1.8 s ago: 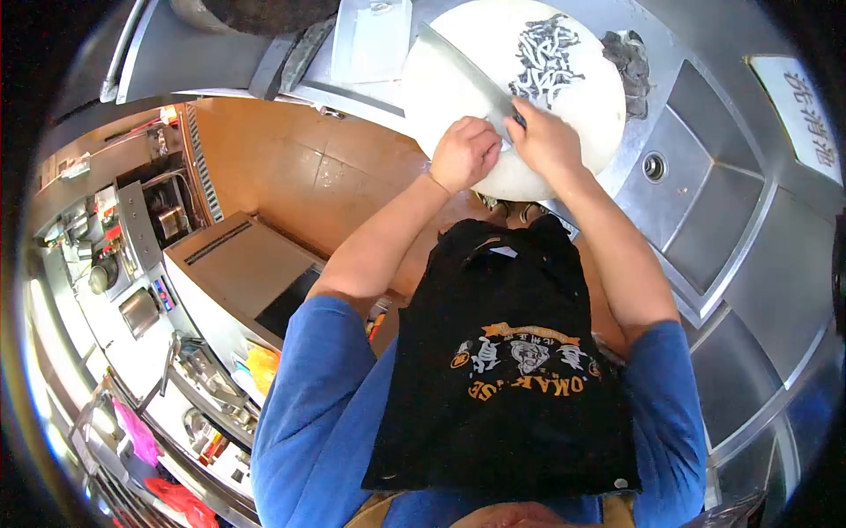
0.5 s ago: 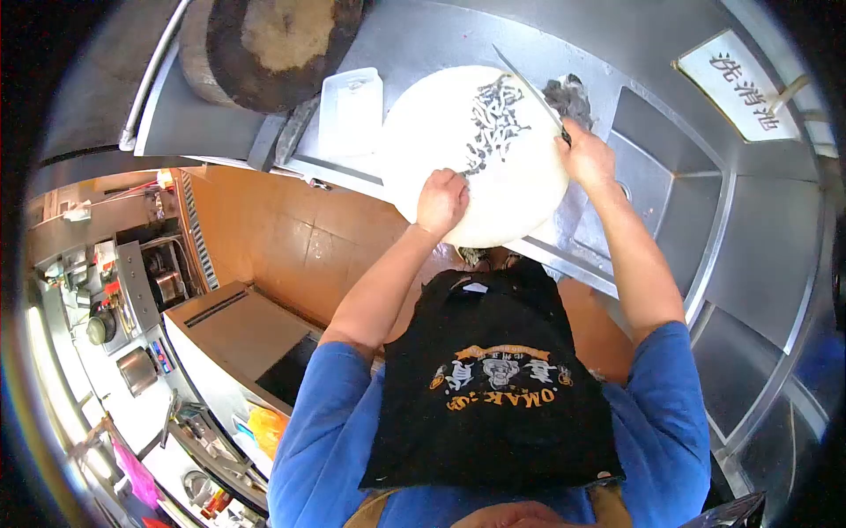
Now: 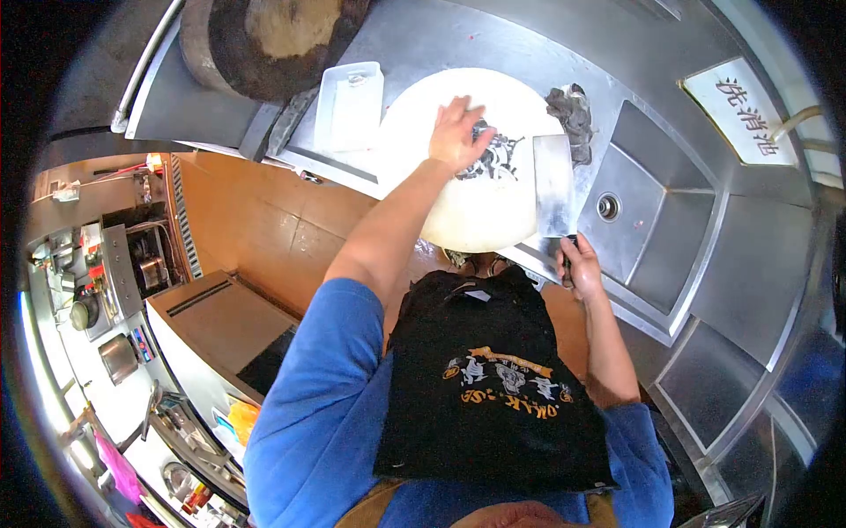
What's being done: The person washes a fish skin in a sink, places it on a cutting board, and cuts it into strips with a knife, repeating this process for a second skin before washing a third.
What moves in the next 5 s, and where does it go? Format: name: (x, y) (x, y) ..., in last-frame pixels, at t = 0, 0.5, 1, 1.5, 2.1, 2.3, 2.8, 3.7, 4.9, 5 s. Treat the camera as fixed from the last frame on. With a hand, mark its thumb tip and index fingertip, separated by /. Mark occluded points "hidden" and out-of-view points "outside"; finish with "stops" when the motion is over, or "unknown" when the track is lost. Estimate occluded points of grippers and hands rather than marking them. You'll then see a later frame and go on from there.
steel cleaver with dark handle: (554, 189) (462, 192) (477, 163) (521, 213) (522, 202) (526, 200) (544, 200) (548, 203) stops
pile of fish skin strips: (490, 152) (450, 131) (351, 92) stops
large gray fish skin: hidden hidden hidden (562, 107) (494, 94) (448, 146) (450, 144) (468, 148) (440, 91) (441, 100)
left hand: (489, 135)/(482, 108) (455, 138)/(440, 123) (329, 92)/(332, 92) (566, 118)/(553, 107) (483, 70)/(487, 73) (421, 133)/(405, 126) (407, 122)/(410, 124) (467, 156)/(464, 148) (440, 76)/(437, 58) (434, 77)/(436, 61)
right hand: (561, 238)/(558, 239) (472, 230)/(475, 233) (512, 218)/(510, 219) (544, 252)/(537, 254) (553, 245)/(544, 244) (558, 246)/(548, 240) (569, 248)/(564, 251) stops

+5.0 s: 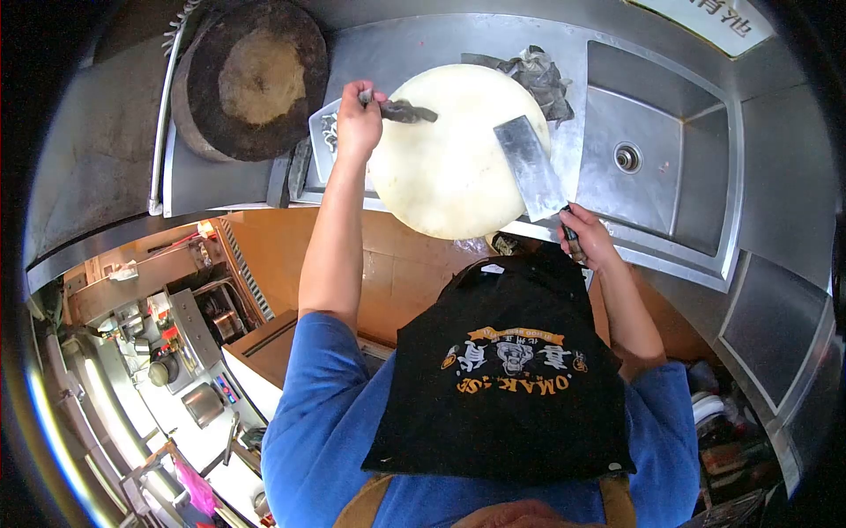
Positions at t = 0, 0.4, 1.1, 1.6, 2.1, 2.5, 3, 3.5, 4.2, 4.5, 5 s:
steel cleaver with dark handle: (531, 169) (530, 169) (547, 163) (419, 159) (513, 128) (528, 150) (484, 184) (454, 204) (411, 200) (475, 225) (542, 182)
large gray fish skin: (402, 111) (421, 99) (450, 149) (438, 155) (435, 149) stops
cut half of gray fish skin: hidden hidden hidden hidden (472, 169) (471, 172) (461, 179) (461, 180) (377, 154) (336, 154) (336, 154)
left hand: (374, 97)/(370, 84) (397, 95)/(397, 73) (450, 179)/(453, 171) (461, 183)/(454, 170) (459, 189)/(453, 183) (439, 195)/(434, 197) (424, 206)/(419, 209) (411, 207)/(408, 208) (352, 164)/(342, 158) (375, 158)/(366, 145) (406, 159)/(402, 155)
right hand: (561, 212)/(558, 215) (562, 212)/(560, 213) (573, 206)/(573, 206) (492, 143)/(443, 148) (587, 106)/(541, 111) (593, 173)/(554, 146) (563, 199)/(517, 185) (522, 228)/(482, 208) (456, 240)/(440, 195) (528, 260)/(509, 223) (569, 236)/(572, 191)

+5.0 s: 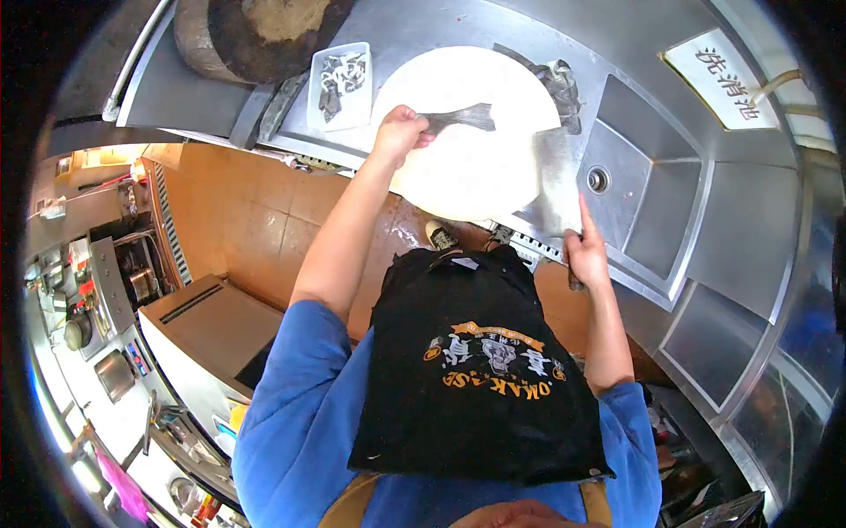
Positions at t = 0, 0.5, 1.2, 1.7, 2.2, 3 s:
steel cleaver with dark handle: (558, 183) (441, 116) (485, 171) (477, 205) (533, 204) (498, 176)
large gray fish skin: (460, 119) (429, 136) (426, 136) (429, 135) (445, 130) (445, 130)
small dark fish skin piece: hidden hidden hidden hidden (485, 150) (476, 167)
left hand: (424, 123)/(419, 119) (395, 143)/(389, 133) (386, 143)/(381, 138) (379, 152)/(373, 151) (474, 168)/(471, 168) (477, 217)/(481, 181)
right hand: (573, 237)/(583, 198) (508, 159)/(474, 128) (530, 205)/(508, 168) (521, 240)/(505, 200) (543, 248)/(559, 213) (507, 221)/(524, 185)

